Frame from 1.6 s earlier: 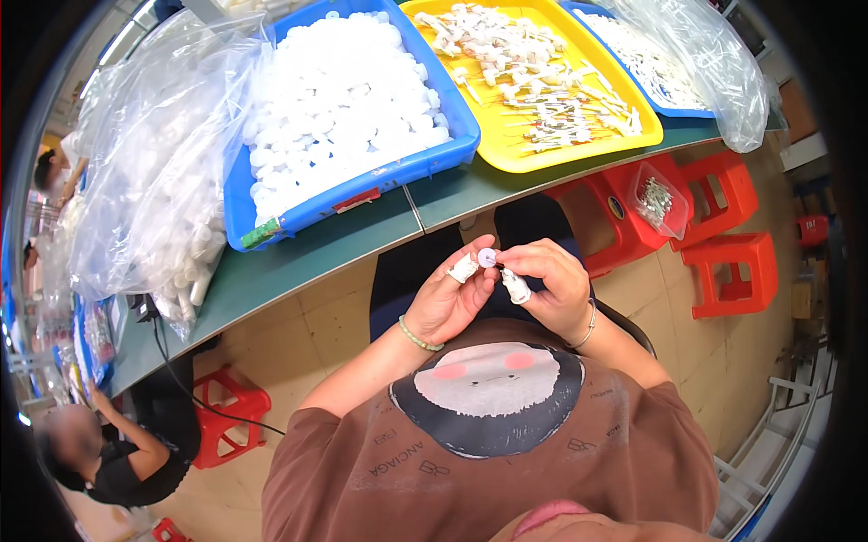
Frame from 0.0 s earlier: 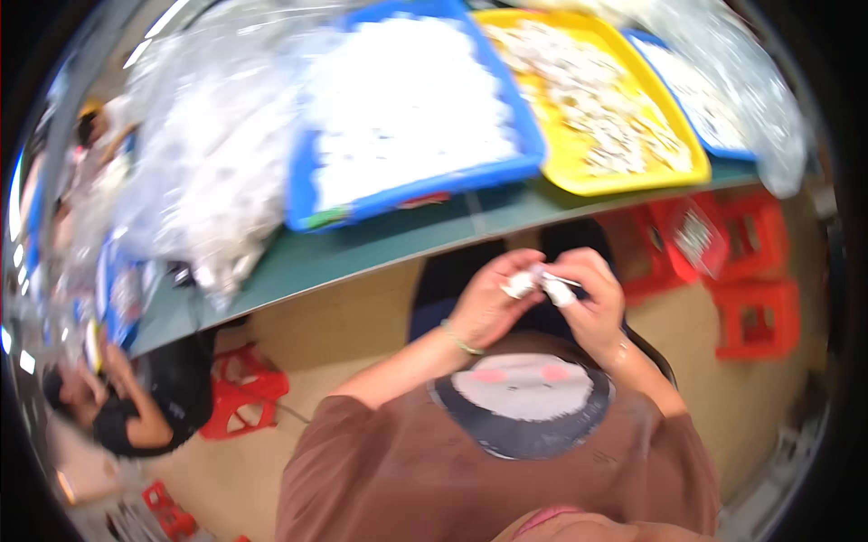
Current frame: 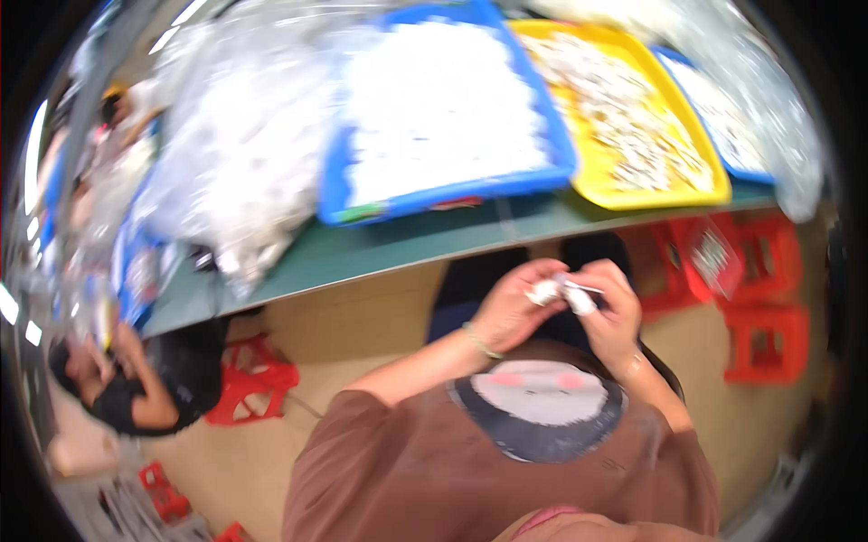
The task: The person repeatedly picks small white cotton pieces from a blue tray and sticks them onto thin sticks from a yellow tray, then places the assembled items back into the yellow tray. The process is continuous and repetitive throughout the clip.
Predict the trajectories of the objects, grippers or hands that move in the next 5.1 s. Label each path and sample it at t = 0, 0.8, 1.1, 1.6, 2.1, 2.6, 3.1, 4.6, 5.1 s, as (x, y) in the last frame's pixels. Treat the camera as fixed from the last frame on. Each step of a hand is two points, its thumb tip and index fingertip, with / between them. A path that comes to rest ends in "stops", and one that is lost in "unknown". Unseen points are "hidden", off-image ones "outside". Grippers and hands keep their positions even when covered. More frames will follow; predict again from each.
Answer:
white round plastic cap: (560, 282) (562, 267) (561, 265) (548, 275) (535, 270) (541, 276) (538, 271) hidden hidden
thin white stick with wire leads: (585, 287) (573, 273) (571, 272) (555, 277) (554, 282) (561, 284) (562, 280) hidden hidden
left hand: (550, 284)/(559, 268) (553, 273)/(559, 261) (550, 270)/(559, 255) (540, 279)/(545, 267) (525, 270)/(533, 263) (531, 275)/(539, 268) (525, 271)/(536, 264) (551, 305)/(571, 268) (415, 162)/(419, 110)
right hand: (573, 295)/(573, 280) (579, 286)/(577, 269) (579, 282)/(576, 272) (559, 283)/(561, 282) (644, 227)/(646, 214) (678, 148)/(672, 146) (678, 197)/(676, 182) (638, 218)/(643, 202) (678, 178)/(679, 155)

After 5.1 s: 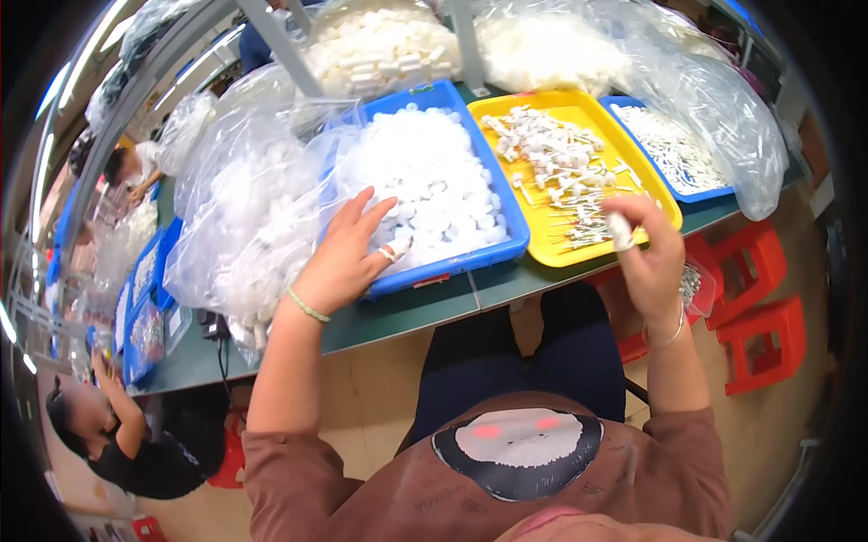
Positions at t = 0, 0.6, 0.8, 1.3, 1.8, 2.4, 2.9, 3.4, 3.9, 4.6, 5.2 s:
handful of white plastic caps: hidden hidden hidden (384, 209) (460, 295) (529, 353) (516, 365) (506, 361) stops
white round plastic cap: hidden hidden hidden hidden (503, 243) hidden hidden (527, 327) (527, 332) (521, 324) (520, 327)
left hand: (391, 248)/(391, 202) (392, 235)/(389, 200) (389, 243)/(383, 216) (392, 184)/(402, 178) (477, 254)/(505, 251) (534, 315)/(554, 329) (529, 331)/(544, 320) (514, 326)/(532, 313) (512, 333)/(530, 319) (507, 326)/(525, 309) (505, 329)/(520, 312)
right hand: (612, 225)/(610, 203) (576, 488)/(617, 472) (578, 467)/(574, 480) (576, 334)/(567, 322) (583, 324)/(576, 295) (555, 336)/(544, 316) (544, 346)/(533, 325) (622, 211)/(615, 203) (603, 224)/(595, 217) (560, 340)/(545, 322) (558, 345)/(545, 323)

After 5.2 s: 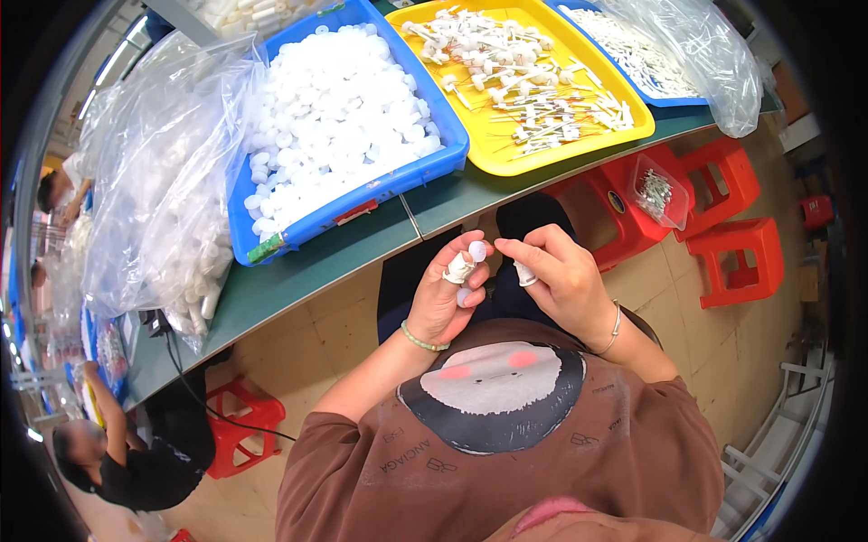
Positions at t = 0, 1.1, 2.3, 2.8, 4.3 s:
thin white stick with wire leads: (499, 249) (491, 256) (497, 254) (520, 265) (502, 268)
left hand: (459, 255)/(475, 234) (471, 256)/(476, 232) (470, 257)/(481, 236) (484, 269)/(490, 245) (461, 261)/(471, 252)
right hand: (525, 268)/(507, 245) (525, 277)/(504, 254) (524, 273)/(512, 252) (511, 282)/(509, 263) (604, 154)/(607, 135)

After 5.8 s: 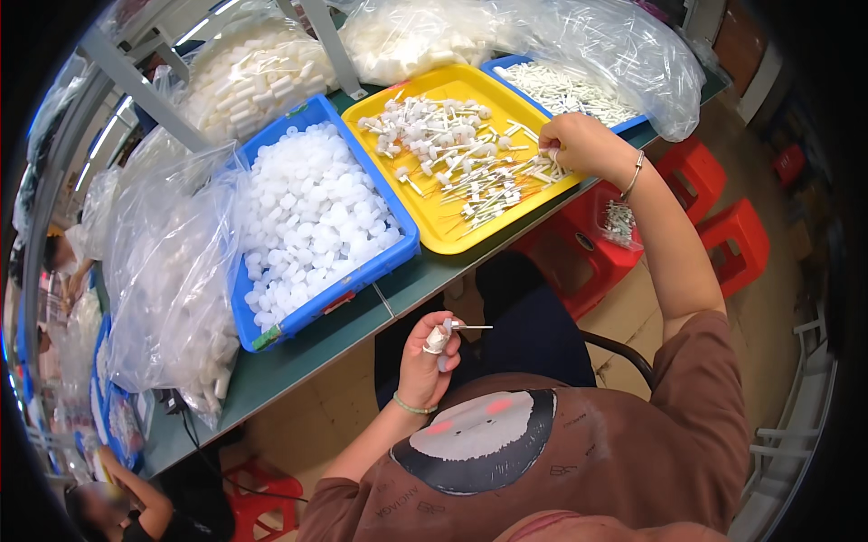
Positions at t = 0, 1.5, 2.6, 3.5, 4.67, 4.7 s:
left hand: (441, 328)/(447, 316) (445, 330)/(447, 313) (451, 326)/(463, 313) (452, 326)/(463, 309) (442, 322)/(446, 306) (442, 322)/(445, 305)
right hand: (562, 151)/(549, 146) (490, 317)/(480, 308) (514, 176)/(499, 168) (468, 179)/(471, 176) (480, 326)/(484, 313) (481, 325)/(484, 312)

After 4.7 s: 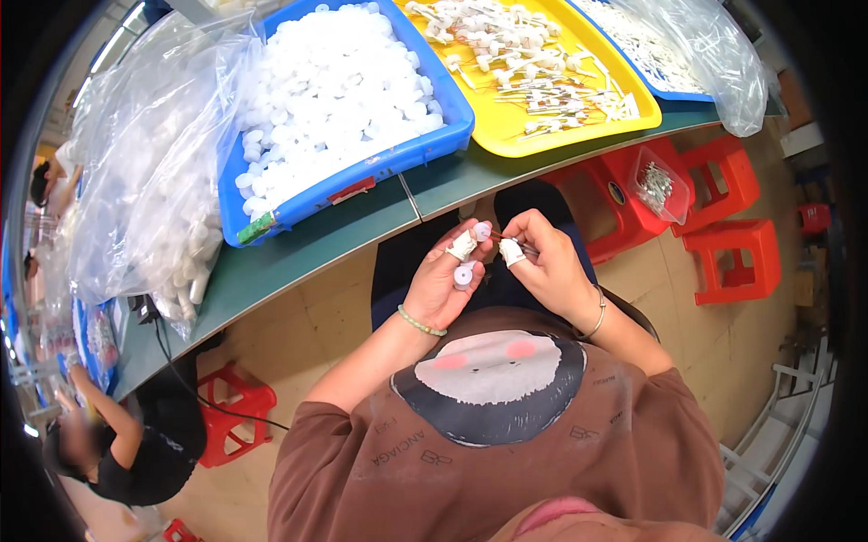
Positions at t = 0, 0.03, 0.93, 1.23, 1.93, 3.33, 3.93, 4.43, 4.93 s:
left hand: (464, 237)/(470, 220) (464, 237)/(470, 220) (482, 248)/(485, 229) (475, 240)/(480, 223) (478, 253)/(485, 237) (473, 248)/(480, 229) (462, 241)/(467, 219) (459, 242)/(462, 218) (470, 246)/(469, 224)
right hand: (508, 251)/(515, 237) (508, 249)/(515, 235) (512, 237)/(513, 228) (502, 247)/(500, 248) (498, 254)/(504, 247) (615, 116)/(614, 107) (617, 126)/(612, 114) (527, 250)/(527, 238) (519, 245)/(515, 230)

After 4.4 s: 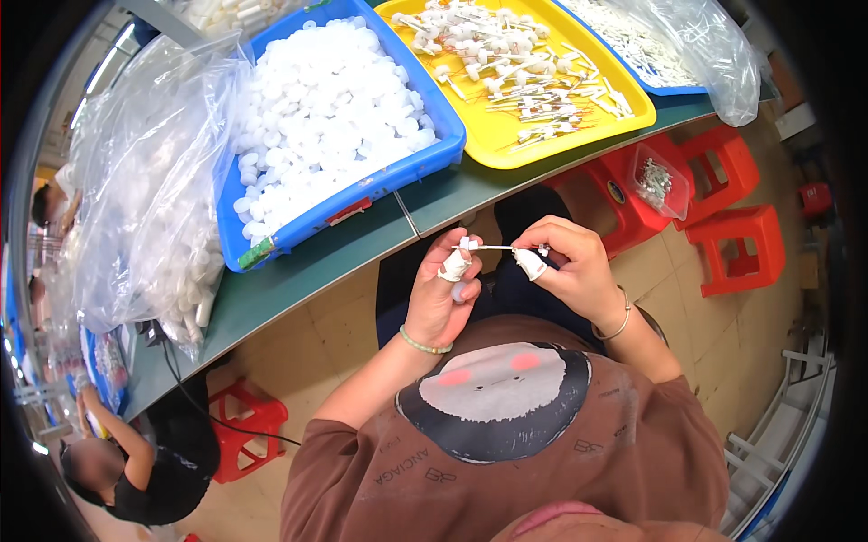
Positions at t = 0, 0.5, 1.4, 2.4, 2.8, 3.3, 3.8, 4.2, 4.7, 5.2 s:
thin white stick with wire leads: hidden hidden hidden (518, 257) (509, 260) (502, 254) (495, 248) (491, 248) stops
left hand: (458, 255)/(460, 231) (469, 258)/(468, 236) (477, 262)/(491, 251) (464, 248)/(486, 245) (464, 250)/(486, 237) (481, 260)/(485, 241) (475, 253)/(480, 236) (478, 258)/(478, 238) (479, 258)/(483, 246) (471, 244)/(484, 234)
right hand: (526, 259)/(525, 248) (518, 255)/(513, 240) (565, 41)/(550, 11) (504, 258)/(504, 247) (502, 262)/(507, 253) (504, 261)/(510, 253) (501, 262)/(501, 247) (499, 258)/(500, 250) (498, 268)/(500, 260) (497, 252)/(500, 247)

